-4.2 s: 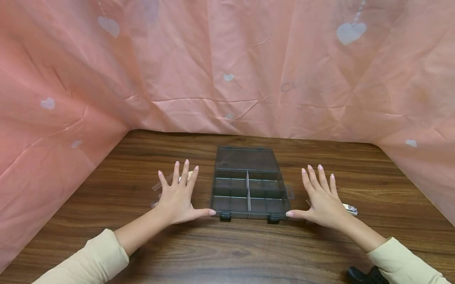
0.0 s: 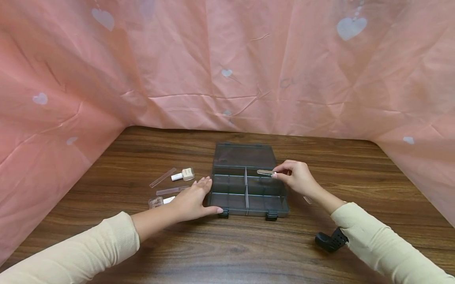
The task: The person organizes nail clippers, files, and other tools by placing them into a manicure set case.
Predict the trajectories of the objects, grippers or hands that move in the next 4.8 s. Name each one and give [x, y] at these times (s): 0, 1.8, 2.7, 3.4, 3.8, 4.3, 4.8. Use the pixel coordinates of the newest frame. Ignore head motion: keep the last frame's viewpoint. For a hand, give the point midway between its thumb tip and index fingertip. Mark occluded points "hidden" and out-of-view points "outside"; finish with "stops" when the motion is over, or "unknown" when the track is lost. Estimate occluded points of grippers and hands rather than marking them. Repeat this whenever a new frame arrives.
small silver nail clipper: [266, 172] [259, 180] stops
right hand: [277, 175] [305, 175] [339, 196] [349, 207] [349, 208] [349, 204] unknown

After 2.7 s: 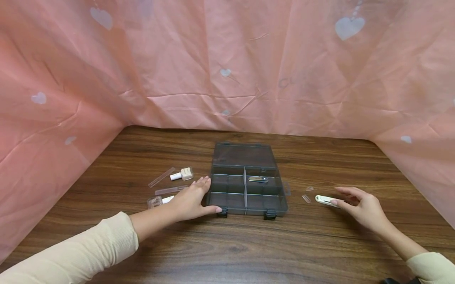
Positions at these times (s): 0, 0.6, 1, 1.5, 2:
right hand: [337, 195] [347, 206] [347, 207] [347, 203] unknown

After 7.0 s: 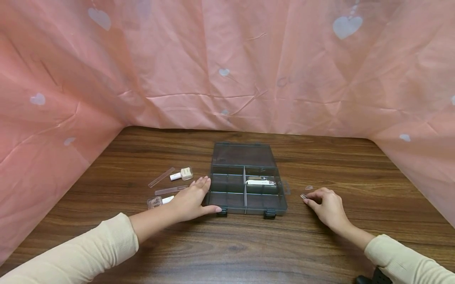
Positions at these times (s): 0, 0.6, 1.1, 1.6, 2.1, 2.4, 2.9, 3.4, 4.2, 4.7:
clear artificial nail tip: [304, 197] [301, 192] [292, 184] [272, 185] [256, 197] [255, 201] stops
right hand: [310, 200] [307, 195] [299, 185] [279, 187] [262, 200] [261, 201] [262, 198] [276, 186] [308, 179] [317, 181]

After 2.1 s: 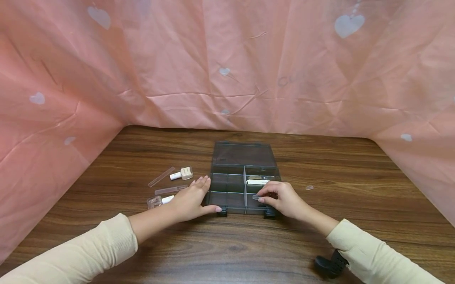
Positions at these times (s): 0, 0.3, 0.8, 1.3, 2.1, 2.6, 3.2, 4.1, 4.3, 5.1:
clear artificial nail tip: [309, 188] [309, 188] [309, 188] [309, 188] [309, 188] [309, 188] [310, 187] [309, 186] [307, 186] [301, 180]
right hand: [262, 199] [261, 201] [262, 198] [277, 186] [308, 179] [318, 181] [315, 188] [315, 188] [313, 187] [309, 181]

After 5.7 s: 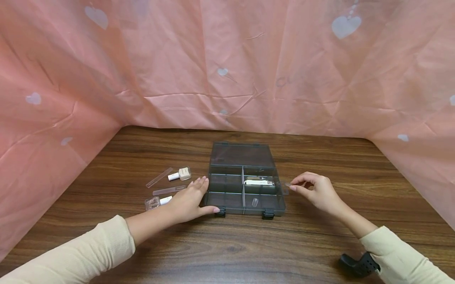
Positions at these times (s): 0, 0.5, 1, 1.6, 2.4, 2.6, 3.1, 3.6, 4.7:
clear artificial nail tip: [287, 185] [271, 192] [263, 199] hidden hidden hidden hidden hidden hidden
right hand: [295, 187] [279, 194] [270, 200] [271, 195] [277, 190] stops

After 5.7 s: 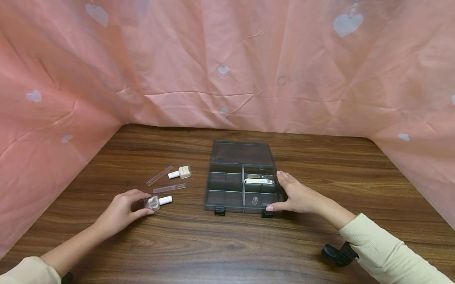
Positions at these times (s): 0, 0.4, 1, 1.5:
clear nail polish bottle with white cap: [158, 202] [162, 198] [180, 187] hidden
left hand: [157, 205] [161, 200] [178, 190] unknown

